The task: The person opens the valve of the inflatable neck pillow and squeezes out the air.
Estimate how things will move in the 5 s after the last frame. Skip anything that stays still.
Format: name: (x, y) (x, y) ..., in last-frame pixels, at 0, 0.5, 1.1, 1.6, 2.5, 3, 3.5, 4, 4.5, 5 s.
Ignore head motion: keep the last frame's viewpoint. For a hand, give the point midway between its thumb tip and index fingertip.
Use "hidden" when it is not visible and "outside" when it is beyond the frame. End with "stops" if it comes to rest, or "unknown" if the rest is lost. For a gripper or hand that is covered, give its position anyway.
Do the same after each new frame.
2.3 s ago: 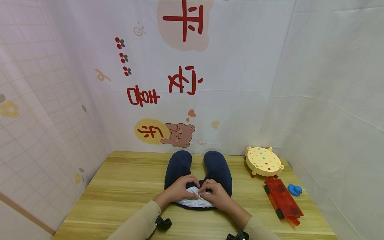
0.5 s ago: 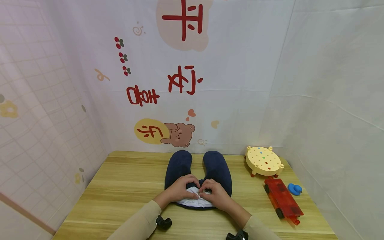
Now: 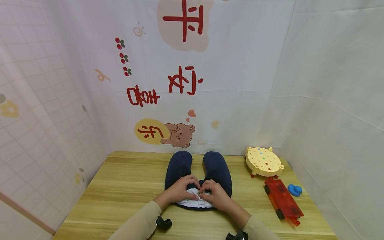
left hand: (200, 196) (199, 194) (182, 159) (190, 158) (189, 180) (197, 187) (195, 189) (194, 200) stops

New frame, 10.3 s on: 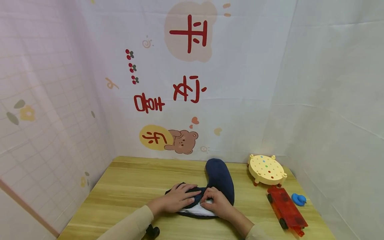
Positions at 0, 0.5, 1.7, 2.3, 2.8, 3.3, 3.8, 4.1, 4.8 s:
right hand: (201, 207) (201, 207) (201, 207) (201, 205) (203, 203) (204, 202) (212, 166) (210, 165) (216, 172)

